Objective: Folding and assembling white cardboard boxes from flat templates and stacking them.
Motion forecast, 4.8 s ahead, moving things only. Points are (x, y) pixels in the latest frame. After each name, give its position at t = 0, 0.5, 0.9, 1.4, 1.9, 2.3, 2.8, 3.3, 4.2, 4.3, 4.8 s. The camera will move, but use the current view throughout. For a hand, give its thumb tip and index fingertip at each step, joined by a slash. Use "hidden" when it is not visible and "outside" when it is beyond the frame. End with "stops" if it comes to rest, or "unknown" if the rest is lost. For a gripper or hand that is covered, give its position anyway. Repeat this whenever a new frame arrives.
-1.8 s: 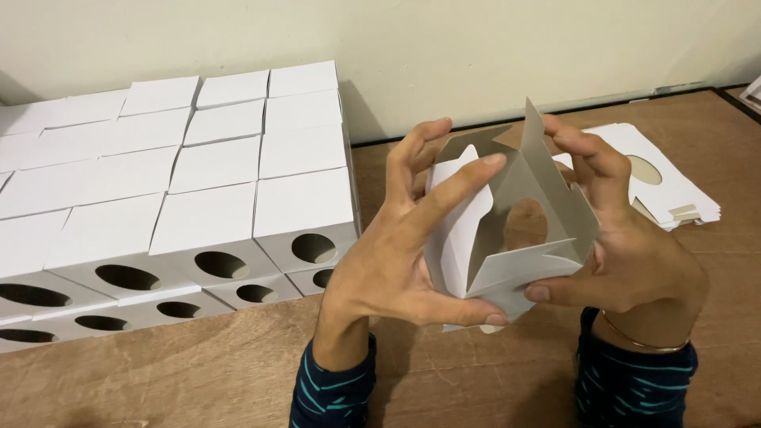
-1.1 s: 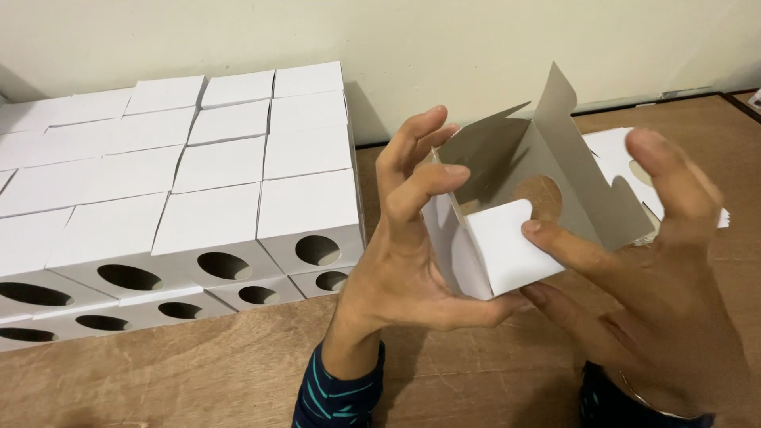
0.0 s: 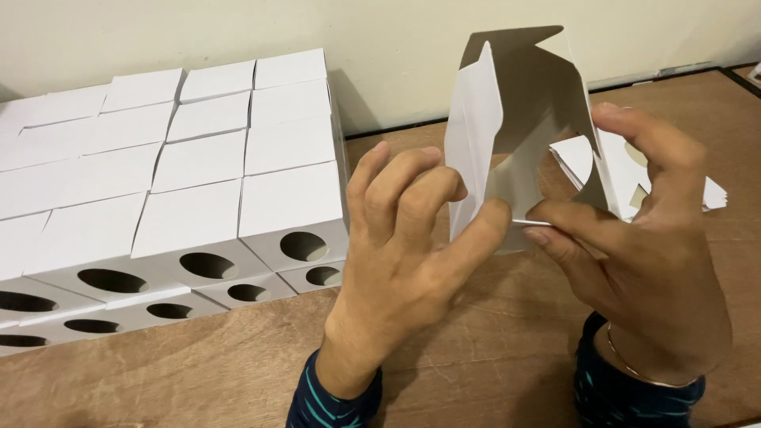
white cardboard box with oval window: (531, 145) (524, 139) (519, 137) (528, 137) (518, 136) (500, 137) (487, 132) (476, 134) (483, 126) (488, 128) (486, 144)
left hand: (481, 190)/(499, 206) (468, 212)/(491, 210) (476, 217)/(500, 207) (465, 186)/(494, 195) (449, 186)/(484, 193) (471, 199)/(484, 199) (486, 190)/(486, 194) (466, 174)/(491, 191) (477, 177)/(491, 200) (473, 175)/(490, 200) (492, 168)/(497, 197)
right hand: (538, 219)/(536, 217) (546, 224)/(535, 196) (531, 216)/(525, 200) (524, 200)/(522, 199) (529, 168)/(528, 196) (526, 197)/(525, 193) (528, 184)/(524, 184) (528, 184)/(527, 176) (556, 166)/(540, 181) (552, 167)/(544, 177) (532, 174)/(535, 189)

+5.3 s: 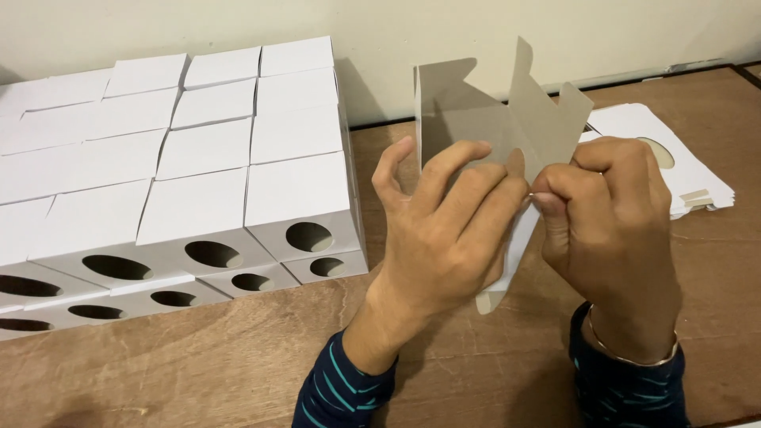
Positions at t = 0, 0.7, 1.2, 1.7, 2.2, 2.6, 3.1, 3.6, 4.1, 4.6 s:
white cardboard box with oval window: (493, 160) (496, 138) (505, 133) (521, 135) (532, 127) (522, 124) (509, 117) (513, 126) (484, 140) (523, 132)
left hand: (512, 182)/(513, 192) (489, 177)/(490, 185) (453, 187)/(482, 194) (467, 189)/(487, 192) (456, 178)/(487, 186) (441, 171)/(476, 186) (435, 163)/(456, 182) (459, 175)/(452, 182) (484, 181)/(501, 191) (452, 175)/(448, 185)
right hand: (545, 187)/(552, 182) (544, 164)/(540, 187) (518, 181)/(516, 188) (521, 194)/(518, 187) (541, 177)/(530, 183) (566, 178)/(556, 175) (585, 155)/(578, 163) (560, 164)/(555, 181) (559, 168)/(538, 195) (586, 162)/(577, 185)

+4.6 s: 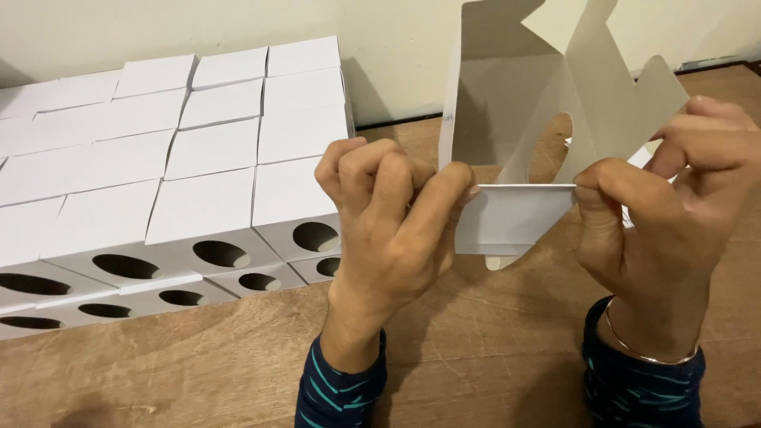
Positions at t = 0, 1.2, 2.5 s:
white cardboard box with oval window: (535, 131) (527, 177) (596, 96)
left hand: (462, 174)/(458, 185) (461, 266)/(446, 105) (526, 204)/(539, 172)
right hand: (600, 161)/(589, 184) outside/(734, 162) (542, 193)/(583, 186)

